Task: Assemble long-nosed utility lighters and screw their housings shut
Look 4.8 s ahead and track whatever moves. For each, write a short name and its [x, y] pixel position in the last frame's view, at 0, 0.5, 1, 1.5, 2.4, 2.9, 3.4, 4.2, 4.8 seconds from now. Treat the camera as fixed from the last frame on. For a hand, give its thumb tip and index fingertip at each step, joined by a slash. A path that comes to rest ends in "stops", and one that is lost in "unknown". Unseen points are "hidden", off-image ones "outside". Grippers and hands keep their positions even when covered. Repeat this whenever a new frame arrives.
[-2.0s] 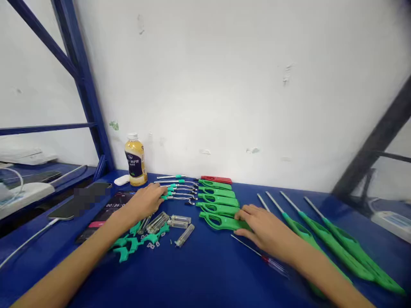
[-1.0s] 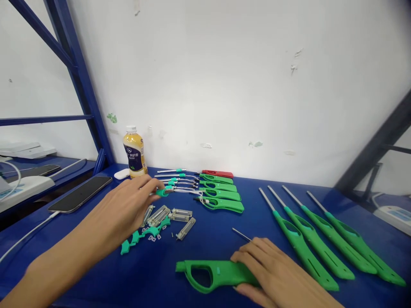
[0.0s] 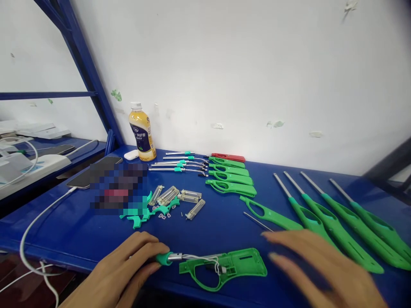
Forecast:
green housing base half: [225, 267] [227, 262] [228, 265] [229, 264] [230, 264] [231, 264] [232, 265] [235, 264] [236, 264]
metal nozzle tube with teal collar and wires: [166, 258] [174, 253] [174, 254] [176, 264] [175, 262] [173, 260] [172, 259] stops
left hand: [150, 263]/[168, 247] [164, 259]/[178, 243] [160, 258]/[181, 240] [165, 269]/[187, 252] [162, 271]/[192, 256] [153, 266]/[194, 255] [148, 269]/[189, 254] [208, 252]/[215, 260] [188, 257]/[214, 254]
right hand: [275, 261]/[266, 235] [239, 274]/[231, 254] [235, 260]/[228, 254] [240, 271]/[234, 256] [239, 274]/[234, 271] [240, 273]/[234, 271] [239, 271]/[234, 269] stops

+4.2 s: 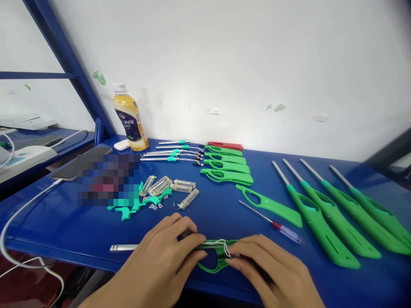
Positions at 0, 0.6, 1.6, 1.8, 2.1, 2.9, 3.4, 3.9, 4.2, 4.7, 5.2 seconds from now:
green housing base half: [227, 253] [228, 253] [228, 248] [228, 247] [229, 247] [232, 248] [235, 249] [236, 251] stops
metal nozzle tube with teal collar and wires: [166, 246] [166, 247] [173, 236] [175, 238] [175, 238] [174, 237] [175, 238] [176, 241] [177, 238] stops
teal plastic trigger: hidden hidden hidden hidden hidden [215, 251] [222, 252] stops
left hand: [199, 242]/[207, 249] [179, 247]/[206, 244] [195, 224]/[202, 220] [161, 199]/[163, 195] [151, 196]/[153, 196] [180, 247]/[209, 242] [193, 240]/[216, 244] [200, 242]/[216, 250] [203, 241]/[218, 249] [202, 239]/[217, 246] [196, 241]/[218, 245]
right hand: [233, 259]/[226, 256] [233, 259]/[227, 258] [236, 252]/[229, 251] [235, 255]/[229, 251] [237, 254]/[229, 251] [235, 251]/[229, 251] [235, 253]/[239, 257] [237, 253]/[245, 263] [237, 252]/[244, 261] [242, 256]/[240, 258] [243, 254]/[238, 251]

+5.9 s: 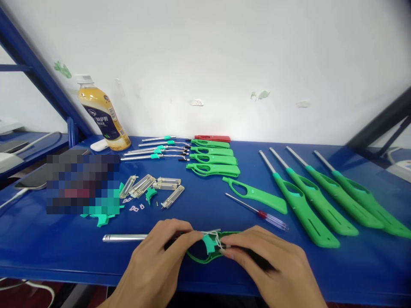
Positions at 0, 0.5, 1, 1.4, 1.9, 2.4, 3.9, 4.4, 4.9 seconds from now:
left hand: [180, 236]/[202, 235] [183, 238]/[203, 237] [195, 248]/[206, 243] [194, 246]/[205, 242] [166, 242]/[179, 231] [183, 238]/[201, 235] [143, 200]/[150, 193] [152, 202]/[161, 200] [131, 204]/[136, 206]
right hand: [226, 247]/[220, 247] [226, 250]/[222, 252] [226, 250]/[218, 253] [227, 252]/[218, 255] [226, 253]/[219, 237] [216, 260]/[209, 236] unknown

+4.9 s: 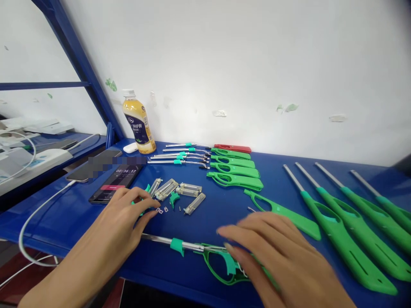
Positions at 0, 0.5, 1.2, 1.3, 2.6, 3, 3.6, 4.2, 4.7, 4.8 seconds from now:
clear plastic fuel tank: [195, 203] [194, 204] [229, 208] [232, 205] [232, 205] [234, 207] [276, 244] [256, 271] [254, 267] [254, 264]
small metal valve lever: [158, 210] [156, 210] [201, 198] [208, 191] [220, 205] [220, 209] [267, 240] [249, 270] [246, 265] [247, 262]
left hand: [158, 205]/[162, 207] [156, 206]/[159, 211] [199, 196]/[204, 196] [206, 189]/[210, 186] [225, 196]/[200, 202] [224, 203]/[186, 215] [227, 238]/[239, 238] [223, 260]/[228, 255] [223, 262]/[230, 252] [224, 263]/[230, 252]
right hand: [241, 237]/[217, 230] [206, 210]/[194, 205] [223, 203]/[224, 202] [228, 201]/[229, 201] [243, 199]/[237, 213] [239, 202]/[229, 211] [263, 242]/[257, 237] [266, 253]/[245, 253] [259, 254]/[239, 245] [256, 253]/[238, 242]

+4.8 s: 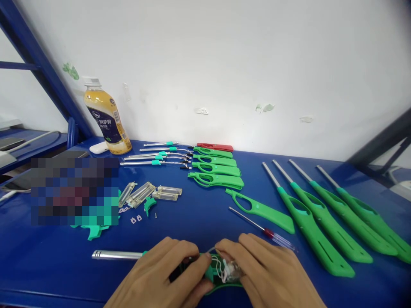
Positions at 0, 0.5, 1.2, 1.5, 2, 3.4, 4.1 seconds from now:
clear plastic fuel tank: [234, 270] [236, 267] [238, 264] [239, 266] [245, 246] [235, 253] [242, 259]
small metal valve lever: [226, 269] [227, 266] [229, 263] [230, 265] [230, 243] [225, 249] [231, 256]
left hand: [201, 276]/[209, 260] [200, 274]/[210, 262] [201, 273]/[205, 273] [198, 252]/[214, 243] [204, 243]/[222, 245] [210, 245]/[220, 256] [218, 273]/[219, 254]
right hand: [235, 259]/[218, 247] [236, 254]/[218, 249] [233, 252]/[218, 252] [236, 249]/[220, 251] [237, 252]/[233, 236] [237, 253]/[228, 252] [241, 265]/[228, 248]

